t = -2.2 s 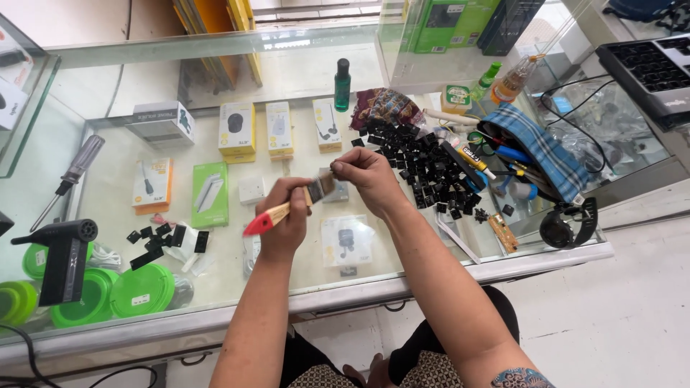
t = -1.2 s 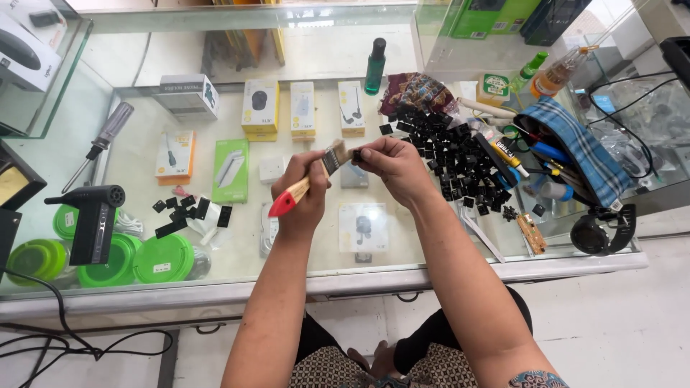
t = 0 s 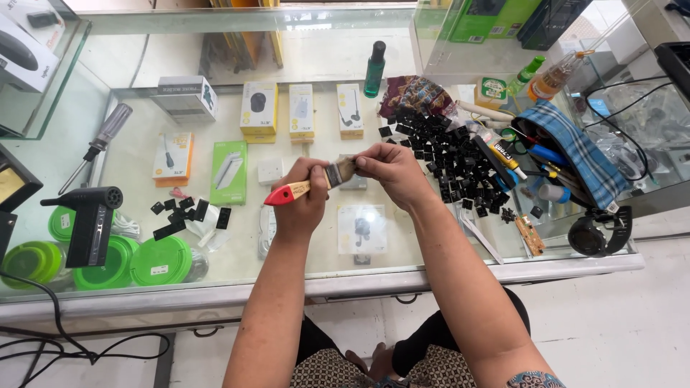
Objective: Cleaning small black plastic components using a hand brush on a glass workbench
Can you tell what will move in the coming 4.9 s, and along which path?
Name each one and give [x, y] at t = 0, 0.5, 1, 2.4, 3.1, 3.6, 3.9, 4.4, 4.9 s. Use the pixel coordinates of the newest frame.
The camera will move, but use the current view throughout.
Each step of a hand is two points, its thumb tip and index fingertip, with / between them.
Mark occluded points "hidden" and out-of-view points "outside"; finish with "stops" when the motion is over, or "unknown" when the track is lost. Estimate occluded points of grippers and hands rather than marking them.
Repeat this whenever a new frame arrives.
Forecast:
left hand: [315, 167]/[327, 165] [317, 164]/[327, 161] [317, 163]/[324, 157] [306, 160]/[313, 153] [307, 164]/[316, 156] [305, 163]/[316, 155] [324, 172]/[335, 165] [345, 171]/[342, 159] [340, 170]/[341, 165]
right hand: [357, 160]/[358, 157] [357, 159]/[357, 152] [356, 161]/[355, 150] [359, 158]/[356, 146] [362, 159]/[363, 136] [363, 160]/[362, 135] [368, 159]/[363, 146] [358, 168]/[355, 154] [351, 179]/[351, 165]

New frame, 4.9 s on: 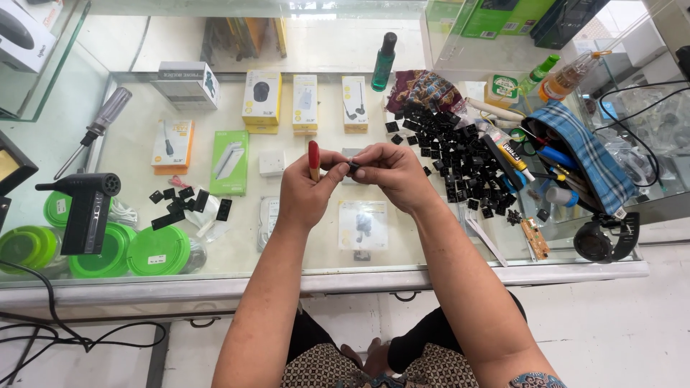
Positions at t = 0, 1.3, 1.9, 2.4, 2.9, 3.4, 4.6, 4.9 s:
wooden paintbrush with red tip: [315, 166] [314, 161] [303, 162] [307, 160] [292, 161] [326, 186] [332, 189] [330, 190]
small black keycap: [354, 167] [205, 208] stops
long black spacebar key: [501, 161] [501, 161] [501, 161] [513, 162] [414, 159] [378, 157] stops
left hand: [346, 164]/[346, 159] [326, 150]/[315, 123] [316, 150]/[308, 125] [315, 147]/[311, 129] [293, 148]/[302, 129] [342, 174]/[354, 173] stops
right hand: [355, 174]/[356, 159] [223, 212]/[217, 214] [324, 191]/[317, 173] [504, 167]/[508, 149] [417, 165]/[409, 139] [378, 167]/[372, 148] [386, 165]/[377, 146] [385, 166]/[375, 149]

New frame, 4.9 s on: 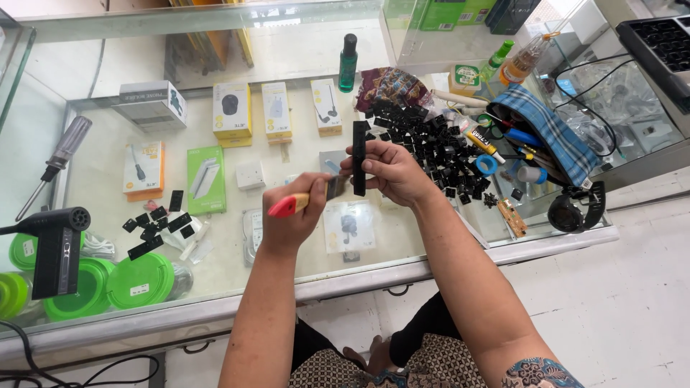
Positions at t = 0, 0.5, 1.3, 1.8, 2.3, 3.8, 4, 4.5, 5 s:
wooden paintbrush with red tip: [309, 196] [302, 193] [303, 187] [294, 180] [288, 178] [362, 206] [343, 208] [333, 193] [356, 204]
long black spacebar key: [359, 158] [365, 156] [351, 171] [350, 175] [354, 165] [384, 148] [377, 155] [371, 170] [380, 165]
left hand: [322, 182]/[335, 181] [314, 178]/[329, 175] [310, 174]/[319, 160] [298, 168]/[306, 154] [298, 162]/[303, 152] [373, 206]/[379, 192] [362, 201]/[368, 195] [350, 186]/[349, 159] [370, 204]/[375, 195]
right hand: [362, 166]/[350, 150] [366, 161]/[357, 146] [354, 178]/[345, 166] [354, 183]/[343, 171] [359, 172]/[344, 159] [391, 130]/[368, 133] [383, 134]/[357, 139] [384, 133]/[342, 151] [382, 135]/[357, 155]

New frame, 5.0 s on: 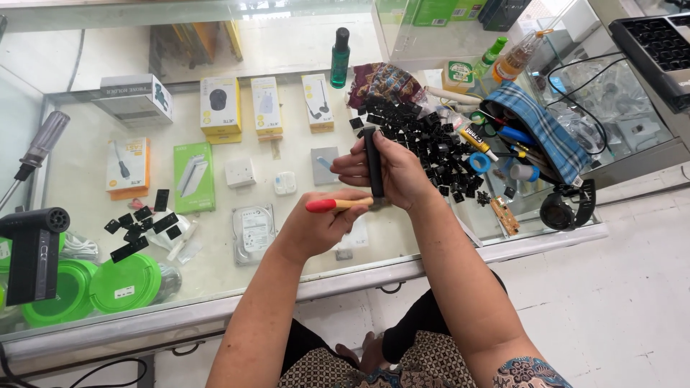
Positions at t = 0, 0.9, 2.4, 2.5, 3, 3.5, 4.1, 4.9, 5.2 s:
wooden paintbrush with red tip: [350, 204] [354, 207] [320, 172] [317, 145] [325, 181] [310, 176] [317, 179] [295, 187] [273, 199]
long black spacebar key: [374, 164] [382, 155] [318, 169] [228, 227] [137, 233] [149, 230] stops
small black keycap: hidden hidden hidden hidden hidden hidden [456, 150] [346, 147] [332, 163]
left hand: [364, 203]/[369, 194] [368, 207]/[370, 196] [335, 174]/[321, 162] [336, 173]/[326, 160] [333, 179]/[330, 160] [321, 170]/[322, 157] [328, 171]/[328, 161] [297, 182]/[291, 159] [279, 189]/[290, 177]
right hand: [376, 132]/[351, 153] [392, 124]/[372, 135] [319, 182]/[320, 168] [233, 232]/[209, 227] [161, 245]/[151, 250] [351, 196]/[339, 180] [451, 156]/[453, 141] [350, 155]/[343, 135] [335, 167]/[333, 148]

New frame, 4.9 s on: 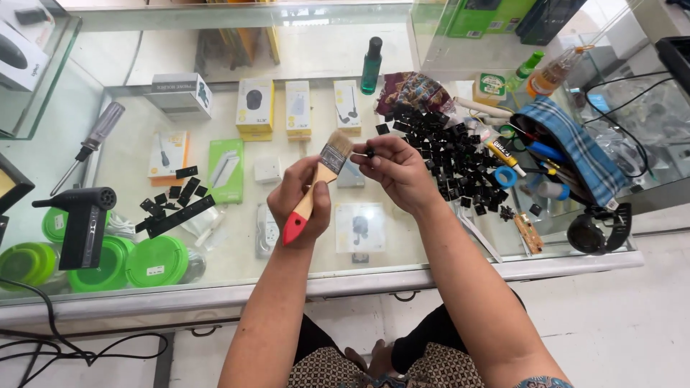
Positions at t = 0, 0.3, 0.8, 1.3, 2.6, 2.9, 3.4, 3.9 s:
wooden paintbrush with red tip: [317, 186] [296, 196] [301, 185] [304, 178] [309, 185] [311, 180] [300, 177] [331, 185]
small black keycap: [370, 152] [355, 167] [352, 168] [349, 169] [354, 164] [358, 166] [371, 149] [372, 158]
left hand: [319, 182]/[316, 160] [302, 188]/[314, 177] [303, 176]/[312, 165] [308, 171]/[317, 164] [309, 172]/[320, 164] [309, 171]/[319, 164] [301, 169]/[309, 159] [333, 181]/[346, 163]
right hand: [373, 160]/[368, 140] [358, 171]/[357, 152] [353, 176]/[352, 154] [353, 178]/[361, 144] [356, 172]/[361, 132] [357, 169]/[360, 139] [376, 147]/[380, 148] [376, 149]/[365, 142]

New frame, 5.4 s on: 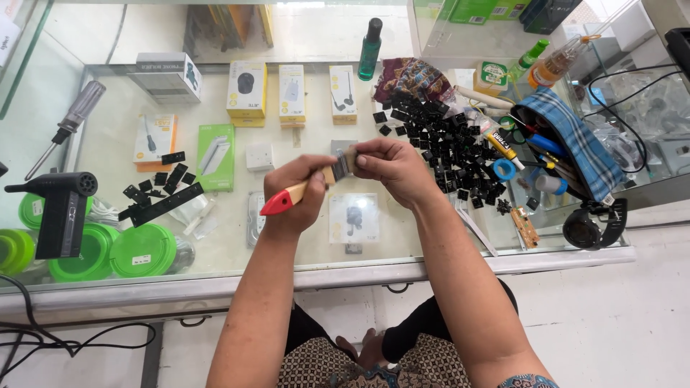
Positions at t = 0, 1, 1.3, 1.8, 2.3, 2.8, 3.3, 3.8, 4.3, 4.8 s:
wooden paintbrush with red tip: [310, 184] [311, 177] [308, 171] [304, 170] [317, 178] [311, 171] stops
left hand: [315, 171]/[332, 160] [312, 162]/[323, 156] [307, 159]/[318, 149] [310, 158]/[321, 150] [320, 162]/[329, 154] [311, 159]/[323, 152] [312, 163]/[324, 156] [314, 165]/[329, 159] stops
right hand: [358, 161]/[354, 147] [359, 157]/[353, 140] [361, 153]/[356, 140] [359, 158]/[352, 145] [358, 156]/[353, 131] [353, 163]/[353, 129] [354, 160]/[353, 137] [360, 154]/[358, 138] [360, 154]/[355, 143] [366, 152]/[360, 140]

